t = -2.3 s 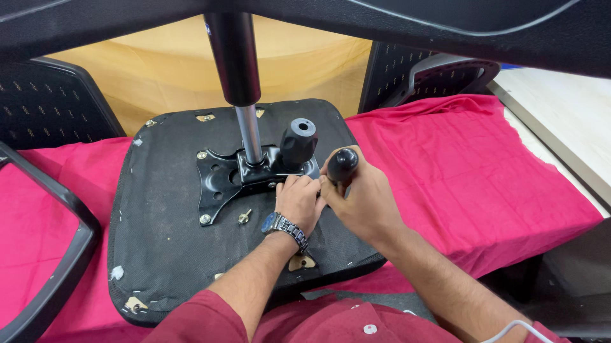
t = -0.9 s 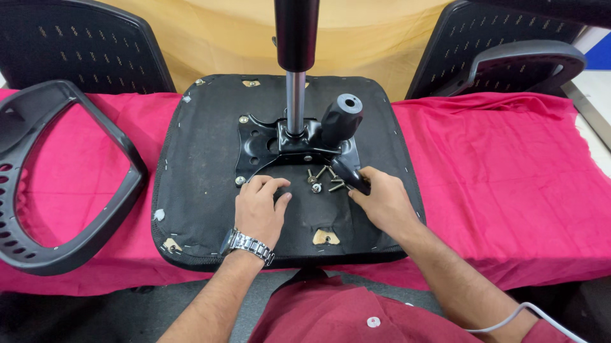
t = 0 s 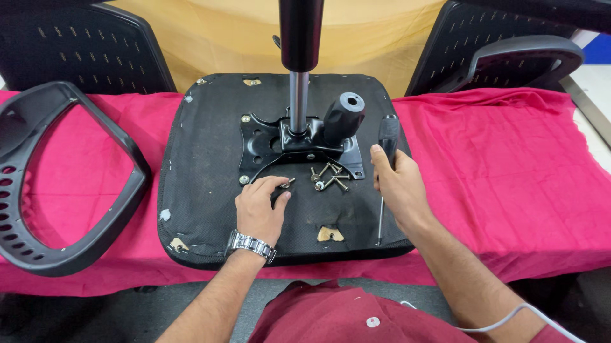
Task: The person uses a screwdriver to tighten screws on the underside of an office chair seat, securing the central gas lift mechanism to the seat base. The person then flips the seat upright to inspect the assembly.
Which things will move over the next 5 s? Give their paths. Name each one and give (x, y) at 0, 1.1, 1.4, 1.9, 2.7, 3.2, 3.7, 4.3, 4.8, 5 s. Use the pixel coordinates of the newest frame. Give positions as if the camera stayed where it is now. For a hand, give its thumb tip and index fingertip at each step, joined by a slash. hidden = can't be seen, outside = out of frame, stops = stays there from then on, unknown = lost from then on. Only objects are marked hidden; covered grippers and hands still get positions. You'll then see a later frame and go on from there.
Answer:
black-handled screwdriver: (386, 170) (286, 149) (285, 150) (276, 152) (269, 156) (267, 159) (267, 154) (265, 160) (267, 160) (271, 161)
left hand: (287, 193)/(285, 180) (250, 182)/(249, 173) (251, 180)/(250, 171) (256, 180)/(250, 176) (252, 178)/(250, 174) (253, 180)/(253, 176) (252, 179)/(252, 173) (254, 179)/(251, 176) stops
right hand: (376, 149)/(371, 165) (272, 153)/(276, 146) (270, 159)/(274, 147) (258, 162)/(271, 144) (257, 167)/(260, 146) (254, 172)/(257, 149) (257, 164)/(257, 141) (250, 173)/(257, 153) (254, 172)/(257, 152) (249, 173)/(262, 153)

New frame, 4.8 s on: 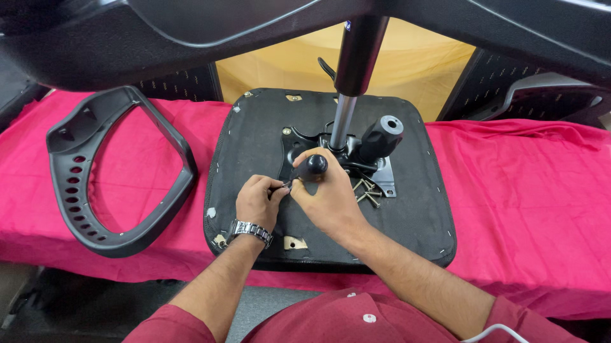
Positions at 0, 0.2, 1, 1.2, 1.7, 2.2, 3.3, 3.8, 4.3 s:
right hand: (294, 182)/(299, 163) (289, 182)/(302, 164) (289, 180)/(293, 162) (283, 187)/(296, 168) (281, 187)/(292, 169) (285, 180)/(297, 165) (288, 176)/(291, 154) (291, 176)/(293, 158) (289, 175)/(297, 154)

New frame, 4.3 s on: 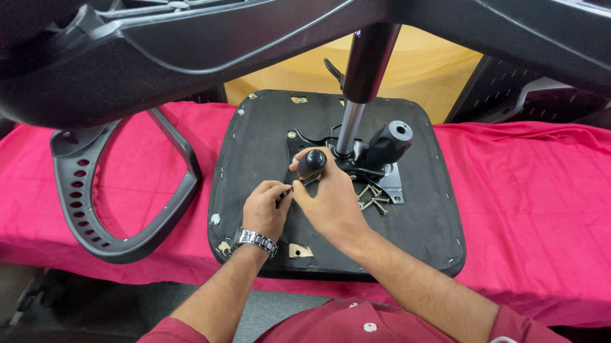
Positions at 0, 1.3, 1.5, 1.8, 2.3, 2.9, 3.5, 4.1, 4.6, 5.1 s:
black-handled screwdriver: (308, 169) (304, 176) (306, 172) (307, 185) (308, 181) (311, 179) (311, 177) (308, 175) stops
right hand: (292, 180)/(301, 159) (287, 187)/(296, 169) (295, 187)/(299, 162) (279, 192)/(296, 178) (283, 190)/(298, 175) (285, 186)/(301, 175) (286, 188)/(301, 173) (286, 186)/(302, 167) (290, 185)/(297, 170) (282, 185)/(298, 162)

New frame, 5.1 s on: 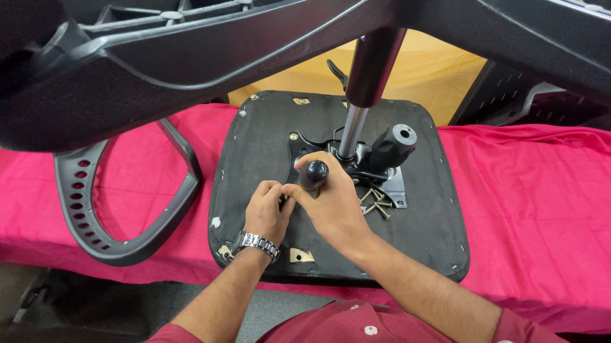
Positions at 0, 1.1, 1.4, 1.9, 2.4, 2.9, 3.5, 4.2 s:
black-handled screwdriver: (310, 177) (307, 181) (310, 169) (304, 170) (307, 170) (305, 171) (294, 178) (287, 176)
right hand: (284, 189)/(301, 166) (285, 190)/(299, 175) (296, 181)/(301, 162) (291, 184)/(298, 162) (290, 184)/(303, 165) (289, 183)/(305, 171) (283, 193)/(288, 172) (282, 190)/(290, 163)

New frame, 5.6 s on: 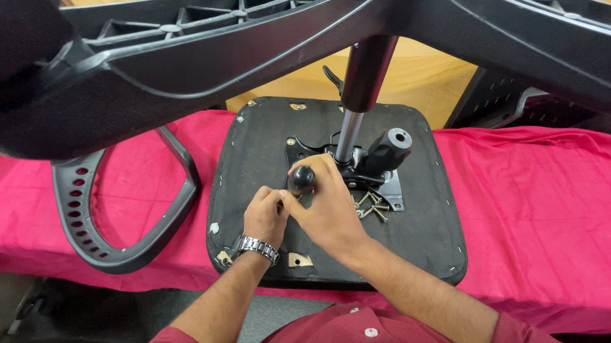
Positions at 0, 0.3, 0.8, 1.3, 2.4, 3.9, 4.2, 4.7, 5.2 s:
black-handled screwdriver: (300, 182) (300, 174) (303, 178) (304, 180) (306, 176) stops
right hand: (285, 194)/(297, 174) (291, 188)/(296, 163) (288, 193)/(299, 169) (287, 190)/(297, 169) (287, 187)/(301, 164) (290, 185)/(300, 159) (289, 185)/(302, 157) (287, 181)/(302, 157) (284, 182)/(299, 163)

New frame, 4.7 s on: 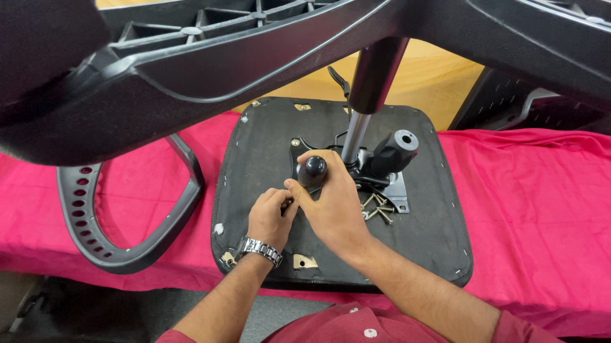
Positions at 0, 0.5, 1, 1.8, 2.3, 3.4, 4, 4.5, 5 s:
black-handled screwdriver: (309, 174) (307, 176) (308, 173) (305, 174) (307, 179) (304, 177) (306, 168) (313, 171) (347, 182)
right hand: (289, 183)/(305, 159) (286, 183)/(302, 165) (292, 183)/(308, 155) (288, 189)/(302, 159) (285, 188)/(300, 162) (288, 191)/(303, 168) (297, 185)/(308, 162) (301, 184)/(308, 156) (336, 173)/(345, 160)

